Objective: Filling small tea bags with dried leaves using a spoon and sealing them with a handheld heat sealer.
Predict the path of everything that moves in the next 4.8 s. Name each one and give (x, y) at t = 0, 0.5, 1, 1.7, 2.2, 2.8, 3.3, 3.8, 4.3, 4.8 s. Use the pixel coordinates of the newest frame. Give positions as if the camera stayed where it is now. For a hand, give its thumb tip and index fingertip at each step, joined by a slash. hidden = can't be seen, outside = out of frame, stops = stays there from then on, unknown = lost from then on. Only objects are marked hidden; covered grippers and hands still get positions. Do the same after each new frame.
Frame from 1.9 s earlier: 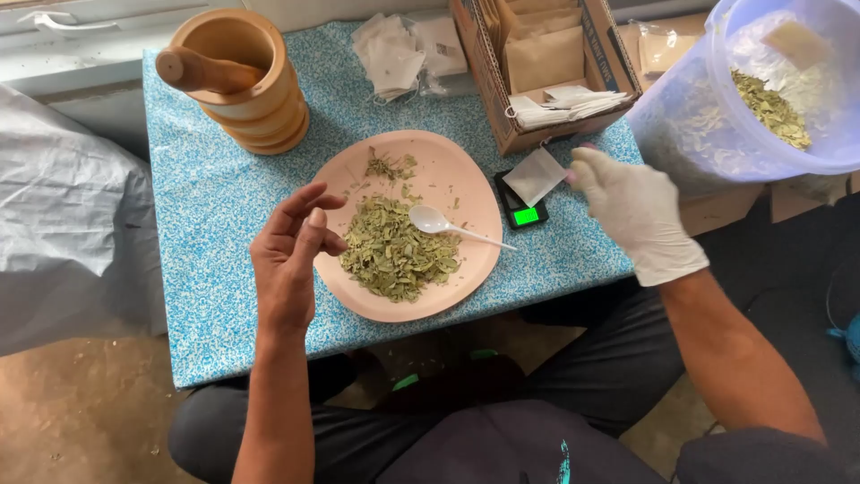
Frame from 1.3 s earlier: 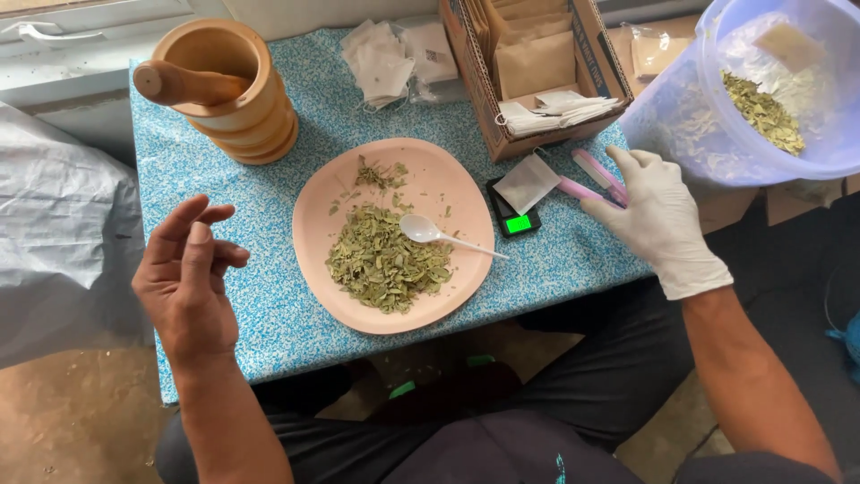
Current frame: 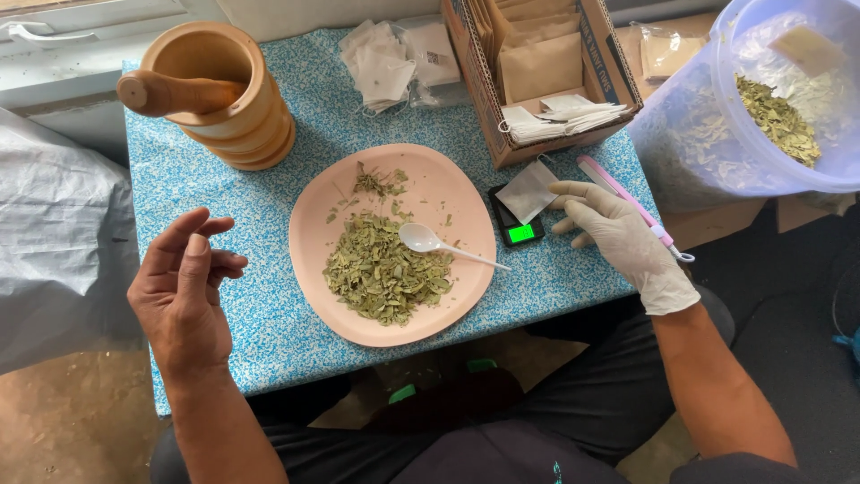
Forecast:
small white tea bag: (527, 192) (537, 181) (379, 261) (381, 264) (313, 233) (319, 248) (326, 250) (361, 253) (375, 264) (381, 289)
white plastic spoon: (442, 246) (442, 246) hidden hidden (440, 246) (464, 195) (440, 211) (459, 200) (427, 208) (411, 225)
left hand: (201, 239)/(204, 215) (240, 239)/(247, 213) (377, 285)/(386, 264) (366, 285)/(379, 265) (293, 261)/(288, 217) (294, 261)/(302, 215) (299, 262)/(310, 214) (336, 272)/(348, 223) (350, 277)/(365, 229) (371, 301)/(357, 220)
right hand: (568, 202)/(548, 188) (575, 203)/(554, 181) (434, 285)/(398, 269) (406, 276)/(381, 253) (457, 238)/(459, 220) (480, 191)/(485, 190) (452, 207)/(452, 203) (473, 199)/(473, 190) (441, 201)/(437, 195) (420, 197)/(442, 207)

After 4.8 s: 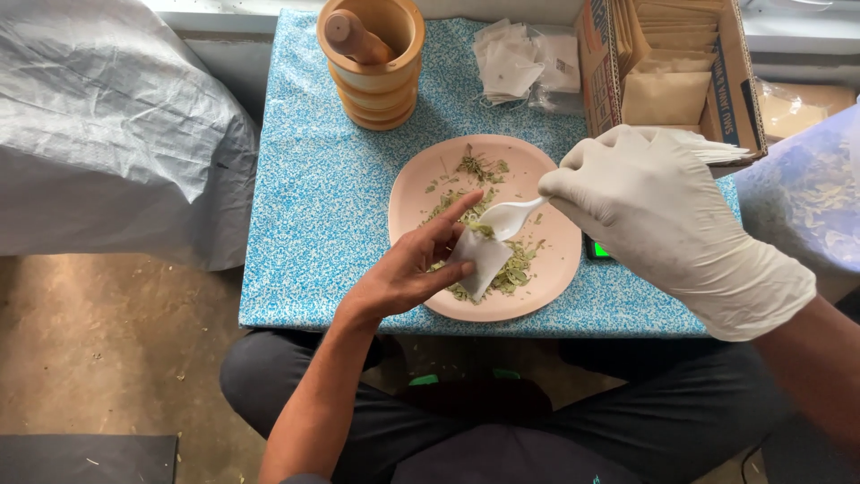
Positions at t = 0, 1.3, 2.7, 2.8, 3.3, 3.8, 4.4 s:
small white tea bag: (480, 261) (472, 220) (489, 230) (490, 228) (583, 210) (623, 216) (623, 216)
white plastic spoon: (527, 208) (564, 208) hidden hidden (532, 243) stops
left hand: (473, 268)/(478, 192) (448, 223)/(458, 198) (472, 229)/(473, 215) (473, 232)/(474, 216) (474, 224)/(484, 196) (443, 208)/(445, 179) (332, 175)/(335, 155)
right hand: (554, 182)/(572, 196) (580, 219)/(586, 205) (508, 227)/(503, 225) (506, 226)/(506, 211) (605, 215)/(601, 202) (689, 202)/(702, 185) (690, 261)/(734, 211)

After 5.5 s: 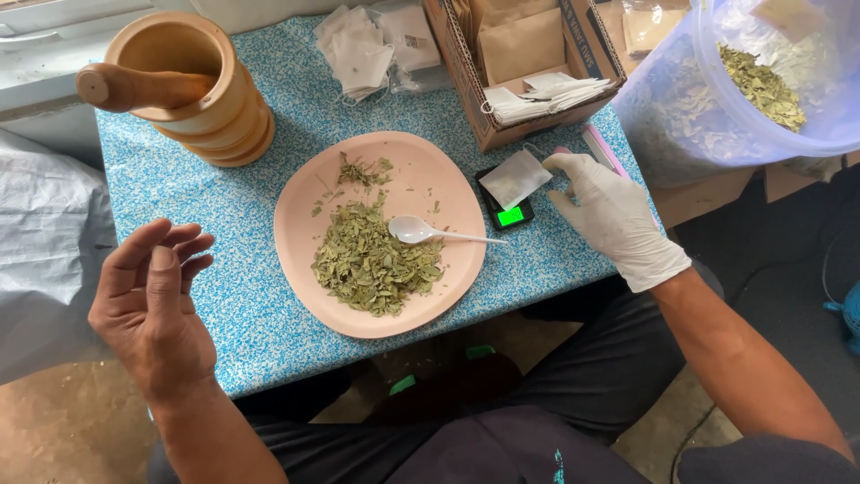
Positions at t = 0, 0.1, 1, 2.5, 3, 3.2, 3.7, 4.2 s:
small white tea bag: (515, 179) (515, 179) (510, 180) (405, 242) (388, 242) (369, 239) (348, 235) (353, 241)
white plastic spoon: (435, 234) (435, 234) (435, 234) (435, 234) (435, 234) (435, 234) (439, 226) (420, 211)
left hand: (164, 248)/(166, 226) (164, 248)/(166, 226) (171, 247)/(172, 223) (415, 299)/(357, 216) (392, 270)/(364, 217) (370, 261)/(350, 212) (339, 255)/(324, 206) (344, 266)/(312, 208)
right hand: (555, 191)/(550, 167) (559, 192)/(549, 166) (559, 184)/(538, 175) (427, 257)/(429, 252) (384, 257)/(405, 255) (421, 212)/(426, 195) (457, 225)/(465, 214) (444, 202)/(451, 194)

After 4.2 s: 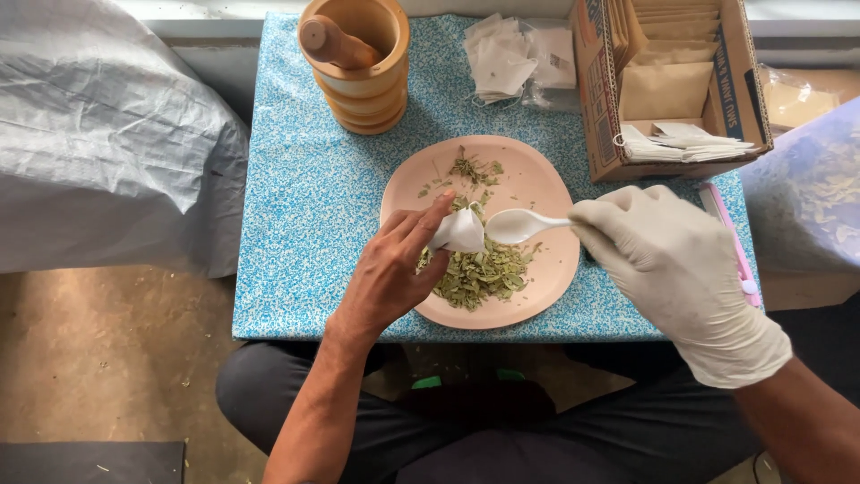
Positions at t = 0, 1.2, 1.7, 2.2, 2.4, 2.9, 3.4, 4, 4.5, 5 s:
small white tea bag: (461, 231) (481, 235) (482, 235) (478, 229) (481, 229) (483, 229) (479, 228) (435, 203) (467, 223) (532, 267)
white plastic spoon: (546, 222) (523, 231) (523, 230) (520, 225) (521, 228) (524, 229) (522, 227) (554, 216) (542, 243) (543, 245)
left hand: (447, 252)/(446, 190) (456, 244)/(454, 195) (459, 242)/(454, 199) (456, 241)/(457, 202) (455, 238)/(461, 207) (453, 242)/(469, 225) (448, 233)/(456, 197) (403, 211)/(403, 182) (435, 232)/(434, 199) (503, 271)/(517, 236)
right hand: (574, 220)/(583, 214) (544, 234)/(532, 223) (543, 231)/(531, 219) (550, 228)/(539, 217) (547, 232)/(537, 221) (548, 237)/(539, 225) (552, 233)/(542, 223) (582, 227)/(574, 211) (558, 252)/(557, 237) (558, 268)/(551, 233)

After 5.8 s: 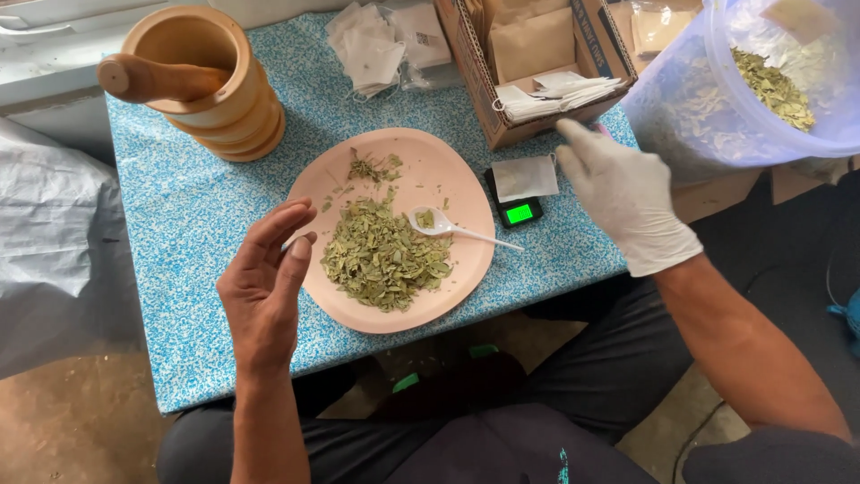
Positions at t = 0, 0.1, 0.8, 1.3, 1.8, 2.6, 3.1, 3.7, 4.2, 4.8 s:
small white tea bag: (524, 177) (524, 177) (524, 177) (524, 177) (524, 177) (524, 177) (524, 177) (523, 176) (546, 153) (400, 274)
left hand: (306, 244)/(299, 210) (293, 242)/(287, 210) (204, 237)/(198, 214) (195, 230)/(192, 208) (222, 227)/(222, 206) (208, 235)/(205, 214) (215, 235)/(212, 214) (228, 235)/(225, 213) (276, 238)/(277, 214) (386, 285)/(396, 272)
right hand: (566, 151)/(561, 121) (585, 136)/(586, 108) (624, 125)/(608, 126) (579, 170)/(596, 209) (553, 181)/(578, 211) (563, 167)/(556, 214) (557, 171)/(568, 213) (552, 178)/(568, 212) (547, 160)/(552, 176) (411, 250)/(415, 239)

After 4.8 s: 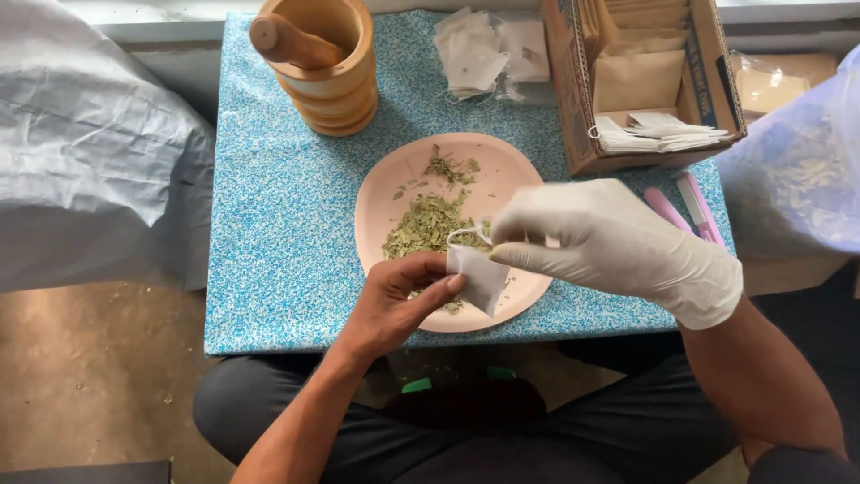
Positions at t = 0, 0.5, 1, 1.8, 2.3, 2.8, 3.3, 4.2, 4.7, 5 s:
small white tea bag: (477, 277) (467, 263) (408, 240) (456, 260) (465, 278) (469, 275) (466, 266) (470, 217) (496, 189) (497, 187)
pink handheld heat sealer: (685, 215) (685, 215) (705, 230) (565, 266) (515, 258) (508, 242) (502, 238) (524, 197) (538, 172) (532, 173)
left hand: (460, 283)/(470, 273) (452, 272)/(455, 262) (404, 247)/(406, 232) (440, 265)/(446, 254) (455, 274)/(461, 266) (455, 270)/(462, 259) (455, 269)/(460, 255) (460, 212)/(465, 184) (494, 181)/(491, 170) (494, 181)/(492, 171)
right hand: (499, 256)/(504, 246) (462, 279)/(454, 168) (677, 252)/(716, 230) (568, 288)/(550, 244) (519, 279)/(497, 248) (504, 268)/(485, 244) (504, 271)/(488, 234) (512, 226)/(510, 183) (520, 197)/(523, 164) (520, 197)/(524, 162)

